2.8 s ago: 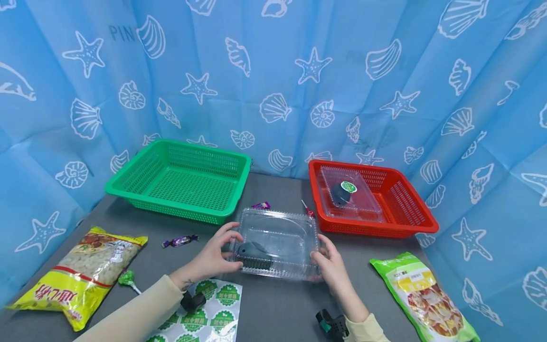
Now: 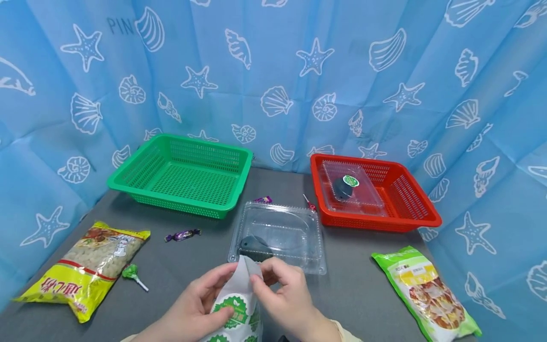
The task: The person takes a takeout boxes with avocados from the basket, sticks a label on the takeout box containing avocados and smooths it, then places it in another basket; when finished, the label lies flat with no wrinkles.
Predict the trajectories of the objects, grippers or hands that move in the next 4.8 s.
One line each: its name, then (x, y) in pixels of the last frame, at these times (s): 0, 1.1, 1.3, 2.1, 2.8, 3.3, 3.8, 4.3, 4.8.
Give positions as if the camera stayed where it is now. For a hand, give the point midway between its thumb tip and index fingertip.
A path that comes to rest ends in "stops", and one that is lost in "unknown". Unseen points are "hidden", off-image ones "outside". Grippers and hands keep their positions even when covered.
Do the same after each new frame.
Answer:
sheet of green labels: (237, 309) (201, 307) stops
round green label: (254, 271) (265, 252) (267, 249) (275, 226) (279, 224) (279, 227) stops
left hand: (241, 285) (205, 262) (245, 260) (270, 230) (276, 226) (276, 228) (279, 229) (276, 246) (271, 260)
right hand: (259, 278) (284, 256) (277, 258) (290, 224) (292, 229) (292, 233) (287, 230) (294, 241) (296, 232)

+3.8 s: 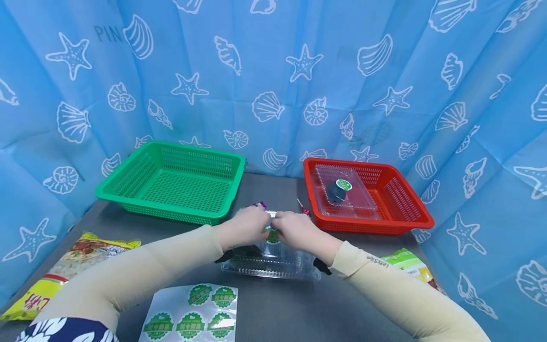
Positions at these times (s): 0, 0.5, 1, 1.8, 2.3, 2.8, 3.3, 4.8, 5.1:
clear takeout box with avocado: (272, 245) (272, 245) (272, 244) (272, 245) (274, 243) (276, 243) (275, 243) (319, 218) (371, 182)
round green label: (273, 235) (272, 236) (270, 235) (272, 234) (273, 229) (274, 230) (274, 230) (321, 202) (373, 169)
left hand: (272, 235) (269, 252) (265, 267) (259, 247) (216, 217) (158, 204) stops
right hand: (280, 235) (288, 246) (290, 237) (292, 250) (321, 236) (319, 246) (315, 247) (366, 223) (412, 196)

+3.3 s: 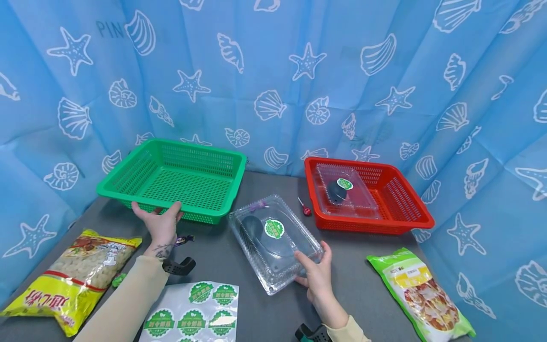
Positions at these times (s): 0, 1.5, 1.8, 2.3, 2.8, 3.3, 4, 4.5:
clear takeout box with avocado: (276, 242) (321, 217) (373, 182) (408, 180) (404, 187) (400, 189) (397, 191) hidden
round green label: (274, 229) (323, 202) (375, 169) (407, 169) (404, 176) (400, 177) (398, 182) hidden
right hand: (315, 246) (368, 223) (414, 196) (449, 197) (445, 200) (444, 198) (438, 205) unknown

